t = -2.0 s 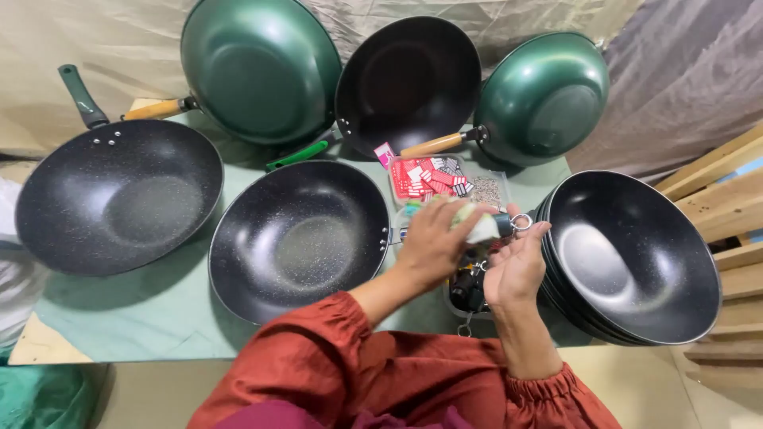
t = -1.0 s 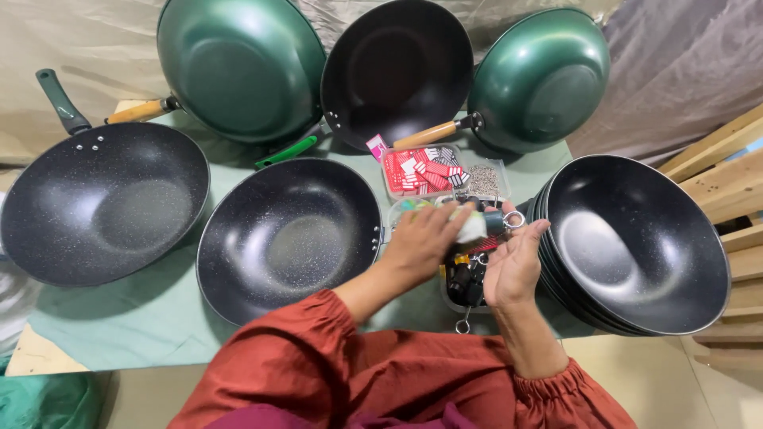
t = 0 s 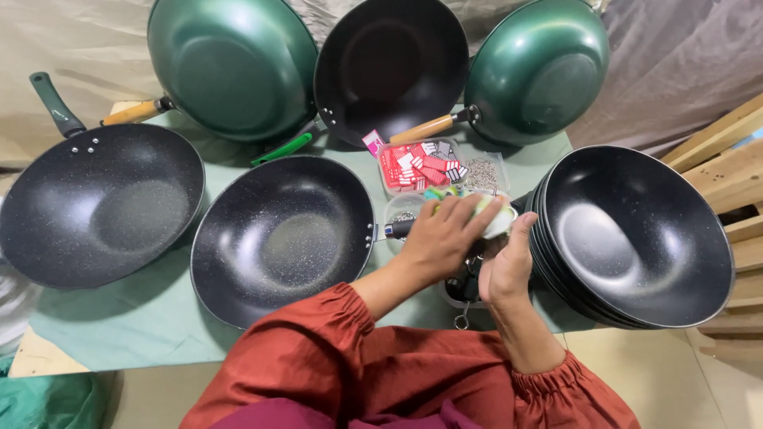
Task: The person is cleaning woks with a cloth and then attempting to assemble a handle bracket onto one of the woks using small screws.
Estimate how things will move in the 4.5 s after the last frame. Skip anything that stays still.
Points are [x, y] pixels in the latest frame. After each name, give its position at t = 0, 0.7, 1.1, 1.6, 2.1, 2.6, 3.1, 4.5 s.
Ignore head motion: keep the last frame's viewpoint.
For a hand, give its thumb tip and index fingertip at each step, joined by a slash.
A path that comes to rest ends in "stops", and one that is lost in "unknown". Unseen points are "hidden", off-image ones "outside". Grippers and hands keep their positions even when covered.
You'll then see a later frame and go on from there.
green wok with black interior and dark ring-tipped handle: [284, 241] [286, 241] [282, 243] [284, 238] [283, 242] [283, 241] [278, 248] [300, 245]
green and white patterned cloth: [486, 216] [453, 221] [479, 221] [417, 230] [491, 217] [410, 230] [402, 231] [371, 296]
left hand: [481, 226]/[503, 198] [455, 232]/[457, 195] [469, 230]/[483, 202] [423, 233]/[426, 203] [490, 226]/[506, 196] [405, 231]/[412, 206] [387, 239]/[396, 214] [350, 310]/[349, 296]
right hand: [537, 219]/[501, 195] [530, 217]/[502, 194] [533, 219]/[503, 197] [530, 216]/[502, 193] [529, 218]/[504, 197] [481, 216]/[502, 201] [473, 224]/[499, 200] [501, 211]/[515, 189]

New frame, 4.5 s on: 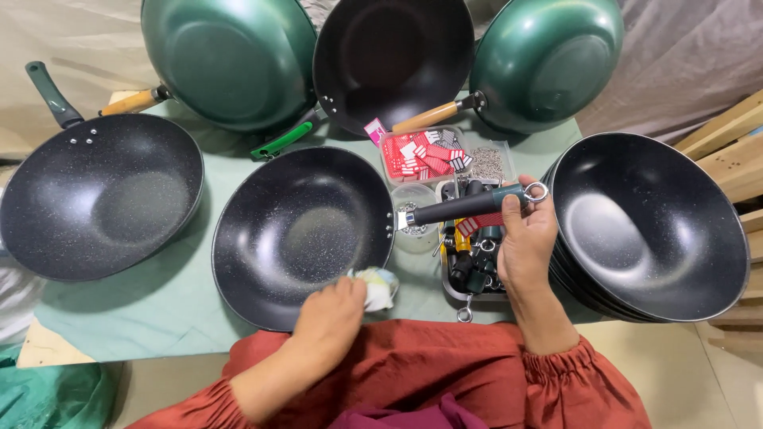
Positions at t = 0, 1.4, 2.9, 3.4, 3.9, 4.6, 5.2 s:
green wok with black interior and dark ring-tipped handle: [303, 237] [310, 235] [308, 234] [308, 235] [307, 232] [311, 215] [258, 220]
green and white patterned cloth: [376, 288] [524, 185] [432, 207] [487, 195] [478, 189] [474, 209] [457, 212]
left hand: [355, 302]/[353, 288] [518, 210]/[531, 167] [410, 240]/[416, 206] [473, 240]/[474, 171] [413, 222]/[399, 216] [315, 165]/[320, 151] [188, 161]/[195, 139]
right hand: [508, 200]/[523, 178] [564, 198]/[531, 179] [523, 196]/[576, 176] [481, 204]/[496, 198] [491, 198]/[502, 207] [510, 191]/[519, 198] [477, 192]/[483, 185]

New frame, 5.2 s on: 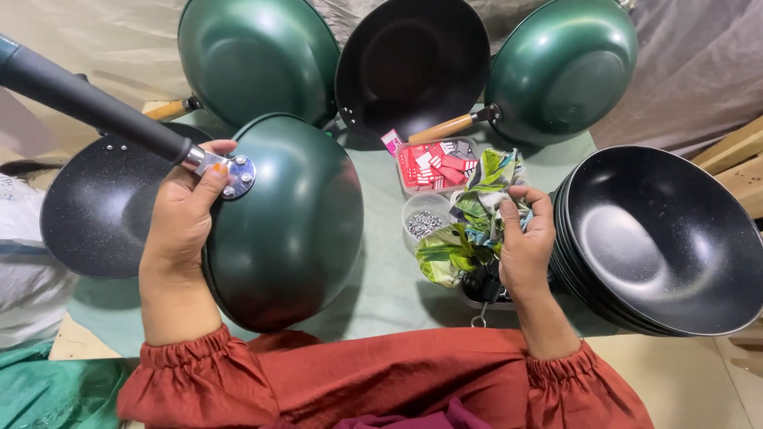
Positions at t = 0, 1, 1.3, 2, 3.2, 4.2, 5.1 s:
green wok with black interior and dark ring-tipped handle: [284, 223] [322, 251] [320, 253] [322, 252] [326, 263] stops
green and white patterned cloth: [475, 219] [407, 191] [337, 231] [396, 187] [283, 184] [252, 229] [348, 267]
left hand: [223, 166]/[229, 146] [253, 175]/[264, 186] [250, 179]/[260, 191] [250, 180]/[261, 193] [242, 185]/[263, 201] [254, 189]/[264, 216] [256, 190]/[267, 202]
right hand: [495, 200]/[501, 193] [420, 181]/[434, 142] [315, 274]/[315, 235] [384, 201]/[391, 198] [301, 209]/[279, 193] [254, 271]/[243, 246] [343, 315]/[339, 275]

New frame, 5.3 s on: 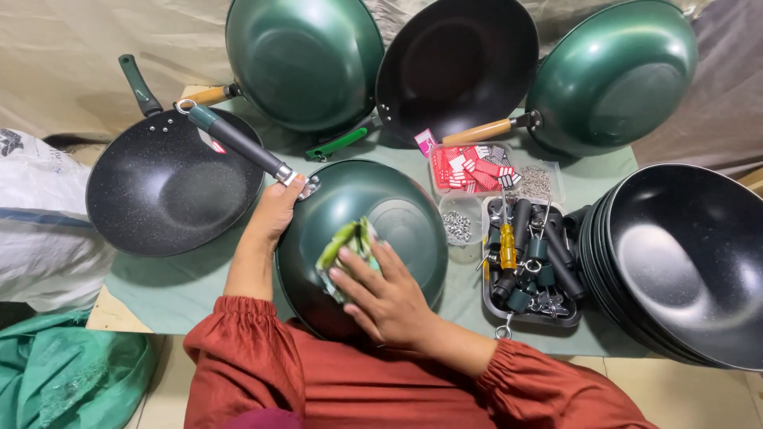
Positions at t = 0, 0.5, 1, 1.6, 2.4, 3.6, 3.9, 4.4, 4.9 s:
green and white patterned cloth: [347, 254] [412, 179] [402, 280] [307, 213] [377, 164] [408, 296] [358, 268] [402, 169] [322, 134]
left hand: [299, 180]/[307, 193] [300, 178]/[303, 192] [300, 176]/[305, 192] [284, 180]/[297, 188] [297, 181]/[299, 190] [287, 180]/[295, 187] [292, 180]/[298, 189] [295, 178]/[296, 190] [327, 178]/[338, 173]
right hand: [347, 304]/[334, 271] [407, 199]/[406, 176] [397, 339]/[392, 293] [290, 263]/[286, 230] [371, 193]/[364, 168] [373, 347]/[393, 289] [354, 326]/[342, 289] [388, 201]/[389, 172] [322, 192]/[303, 161]

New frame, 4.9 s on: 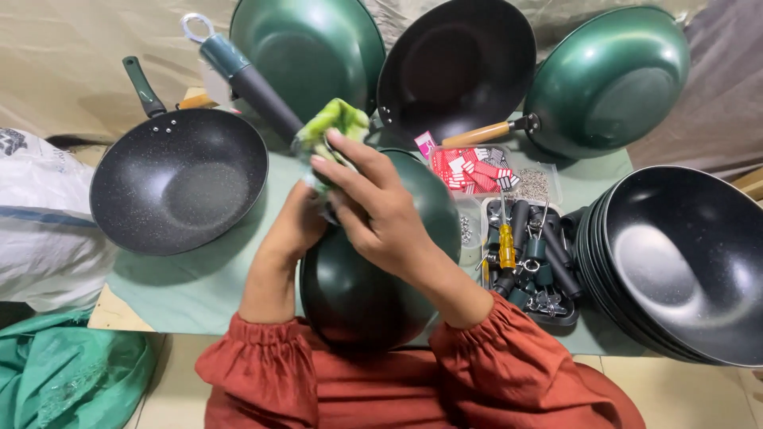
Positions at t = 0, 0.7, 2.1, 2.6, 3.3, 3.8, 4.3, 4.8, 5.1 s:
green wok with black interior and dark ring-tipped handle: [379, 250] [369, 261] [360, 277] [354, 277] [353, 275] [373, 262] [376, 256] [365, 260] [375, 257]
green and white patterned cloth: [330, 135] [196, 9] [246, 78] [246, 75] [251, 84] [283, 148] [327, 209] [361, 168] [333, 191]
left hand: [332, 179]/[342, 175] [349, 185]/[351, 180] [353, 192]/[362, 189] [354, 187]/[360, 183] [350, 188]/[358, 183] [283, 161]/[324, 165] [253, 170]/[341, 172] [265, 171]/[341, 170] [290, 167]/[323, 185]
right hand: [329, 191]/[312, 161] [200, 47]/[177, 17] [187, 27]/[205, 21] [186, 26]/[201, 27] [184, 10]/[211, 45] [272, 118]/[259, 89] [309, 245]/[303, 216] [360, 167]/[365, 161] [315, 232]/[325, 197]

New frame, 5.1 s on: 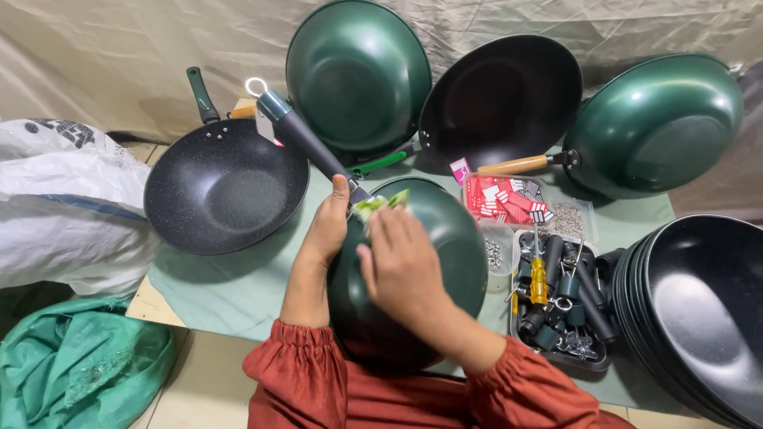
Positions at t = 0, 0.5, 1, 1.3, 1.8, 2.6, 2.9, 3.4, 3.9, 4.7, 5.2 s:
green wok with black interior and dark ring-tipped handle: [407, 274] [407, 272] [400, 264] [407, 268] [436, 272] [440, 274] [429, 274] [439, 277] [444, 282] [436, 283] [410, 276]
green and white patterned cloth: [380, 207] [437, 192] [469, 253] [442, 241] [488, 221] [540, 270] [515, 293] [552, 263] [553, 215] [587, 202] [492, 235]
left hand: [336, 179]/[362, 199] [366, 193]/[370, 205] [365, 181]/[356, 187] [387, 177]/[373, 189] [446, 181]/[440, 183] [399, 187]/[398, 202] [398, 184]/[387, 193] [417, 184]/[414, 194] [429, 186]/[425, 198] [418, 191]/[417, 198] [377, 187]/[376, 192]
right hand: [359, 245]/[371, 212] [447, 199]/[438, 186] [464, 270]/[471, 241] [443, 262]/[443, 231] [480, 199]/[466, 184] [522, 219]/[524, 244] [509, 235]/[504, 266] [568, 224]/[563, 235] [539, 193]/[550, 195] [603, 173]/[603, 177] [494, 250]/[512, 209]

